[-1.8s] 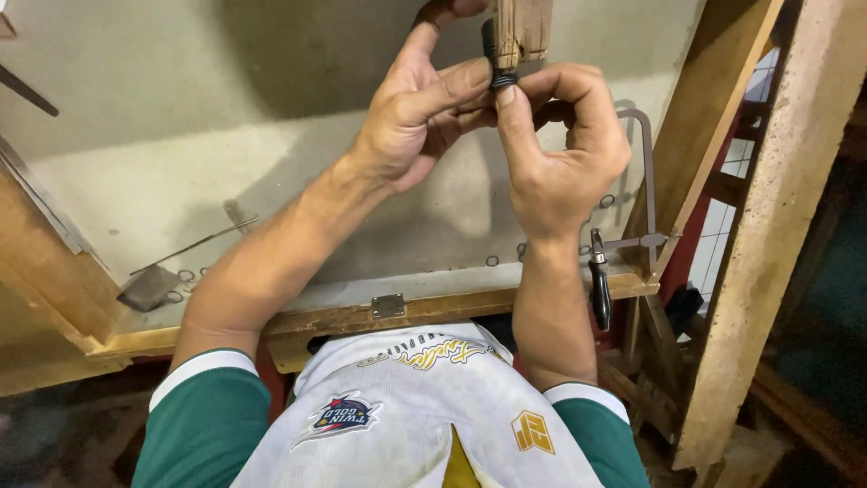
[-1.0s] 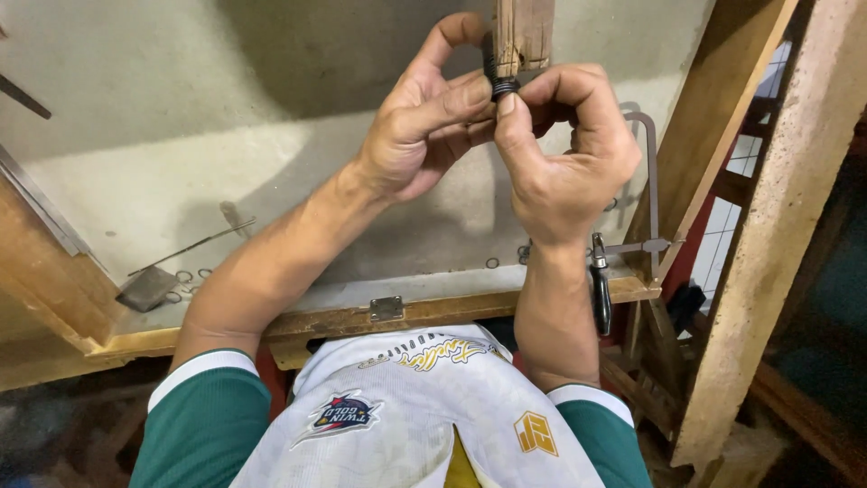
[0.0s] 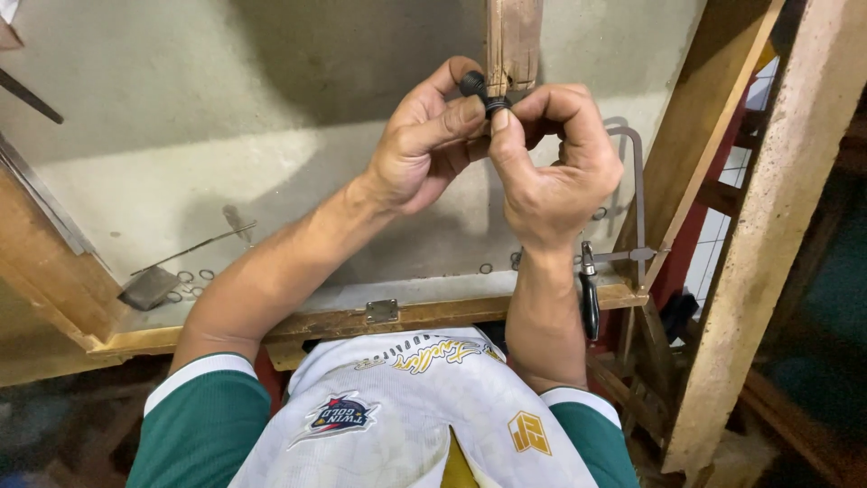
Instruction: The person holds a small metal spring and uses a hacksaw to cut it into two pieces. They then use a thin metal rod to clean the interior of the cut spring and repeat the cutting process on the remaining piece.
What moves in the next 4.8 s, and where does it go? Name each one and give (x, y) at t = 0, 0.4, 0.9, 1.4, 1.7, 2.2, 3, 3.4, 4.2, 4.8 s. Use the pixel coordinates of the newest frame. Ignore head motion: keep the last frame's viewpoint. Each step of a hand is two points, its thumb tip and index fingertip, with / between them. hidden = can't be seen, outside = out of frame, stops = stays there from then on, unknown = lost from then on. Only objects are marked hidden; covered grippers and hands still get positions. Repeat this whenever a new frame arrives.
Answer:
black coiled metal spring: (484, 95) (477, 96) (478, 87) (472, 91) (472, 87) (475, 85) (475, 79) stops
left hand: (480, 110)/(475, 93) (473, 108)/(465, 94) (479, 104)/(467, 84) (478, 101)/(467, 75) (477, 108)/(456, 83) (477, 114)/(463, 78) (481, 107)/(460, 67) (484, 109)/(452, 67) (484, 111)/(464, 66) (481, 103)/(464, 60)
right hand: (506, 110)/(517, 117) (502, 111)/(514, 119) (505, 107)/(518, 113) (499, 105)/(510, 112) (502, 109)/(515, 118) (502, 106)/(516, 120) (505, 117)/(518, 126) (504, 118)/(520, 129) (507, 120)/(521, 128) (600, 246)/(619, 246)

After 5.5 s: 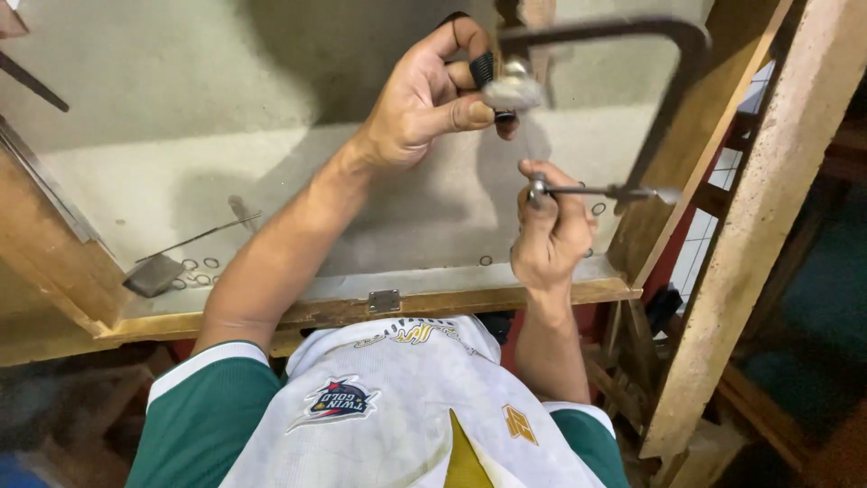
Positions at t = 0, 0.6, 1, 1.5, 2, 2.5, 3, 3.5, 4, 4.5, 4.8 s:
black coiled metal spring: (485, 76) (481, 85) (481, 96) (481, 92) (481, 92) (481, 92) (480, 93) (482, 82) stops
small hacksaw with black handle: (650, 136) (577, 89) (574, 103) (611, 91) (558, 136) (548, 141) (544, 141) (519, 146) (511, 145) (505, 173) (510, 158)
left hand: (489, 115)/(477, 69) (487, 123)/(494, 64) (500, 132)/(496, 74) (483, 117)/(475, 78) (484, 119)/(481, 72) (484, 119)/(481, 75) (484, 119)/(480, 77) (484, 108)/(477, 63) (483, 102)/(478, 63) (485, 105)/(487, 49) (481, 103)/(484, 47)
right hand: (547, 195)/(528, 166) (521, 170)/(519, 146) (523, 169)/(514, 161) (504, 189)/(475, 185) (489, 204)/(508, 170) (489, 208)/(501, 175) (487, 205)/(499, 175) (483, 202)/(504, 164) (479, 196)/(495, 164) (477, 228)/(494, 195) (482, 202)/(500, 167)

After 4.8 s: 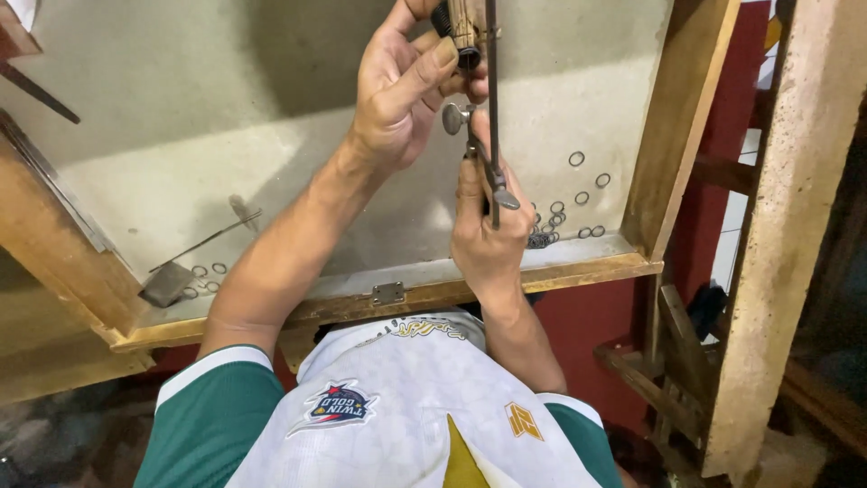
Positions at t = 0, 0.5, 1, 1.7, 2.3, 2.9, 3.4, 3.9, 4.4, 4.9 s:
black coiled metal spring: (450, 30) (449, 26) (449, 26) (452, 27) (453, 27) (460, 45) (465, 49) (464, 43) (465, 48) (469, 50)
small hacksaw with black handle: (493, 115) (495, 106) (490, 126) (492, 96) (494, 137) (498, 112) (486, 123) (497, 120) (492, 132) (535, 169)
left hand: (451, 53)/(452, 5) (451, 52)/outside (451, 49)/(439, 5) (452, 45)/(443, 4) (453, 52)/(442, 9) (439, 37)/(463, 3) (456, 55)/(465, 9) (458, 52)/(484, 21) (458, 57)/(468, 13) (462, 178)/(471, 145)
right hand: (469, 163)/(482, 123) (469, 160)/(478, 116) (467, 183)/(480, 144) (461, 147)/(472, 102) (474, 195)/(485, 158) (473, 167)/(484, 124) (468, 179)/(483, 140) (474, 177)/(488, 137) (474, 187)/(484, 148) (487, 227)/(495, 187)

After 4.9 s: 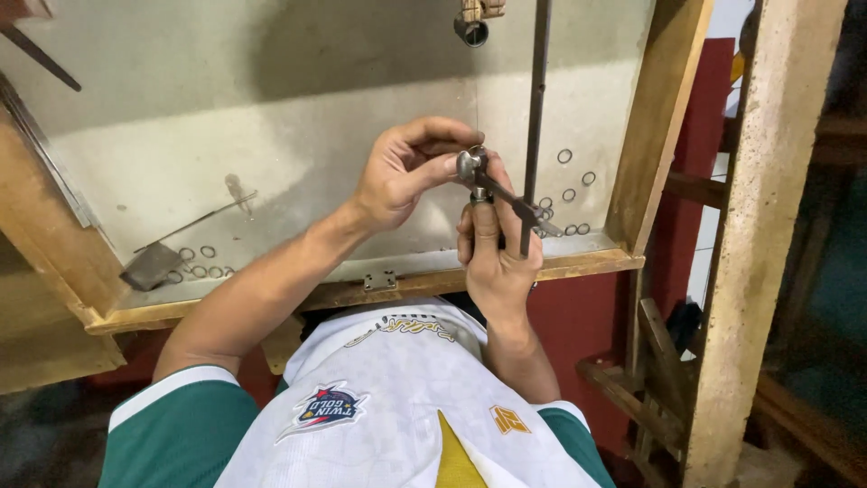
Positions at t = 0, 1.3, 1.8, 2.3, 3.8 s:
small hacksaw with black handle: (531, 149) (463, 162) (427, 164) (447, 162) (622, 194)
small metal ring: (477, 149) (460, 182) (457, 174) (434, 159) (453, 126)
left hand: (461, 160)/(470, 130) (454, 189)/(434, 155) (450, 182)/(450, 169) (432, 168)/(422, 155) (442, 132)/(447, 134)
right hand: (484, 205)/(493, 165) (466, 223)/(475, 193) (474, 215)/(469, 189) (449, 215)/(460, 184) (567, 248)/(590, 234)

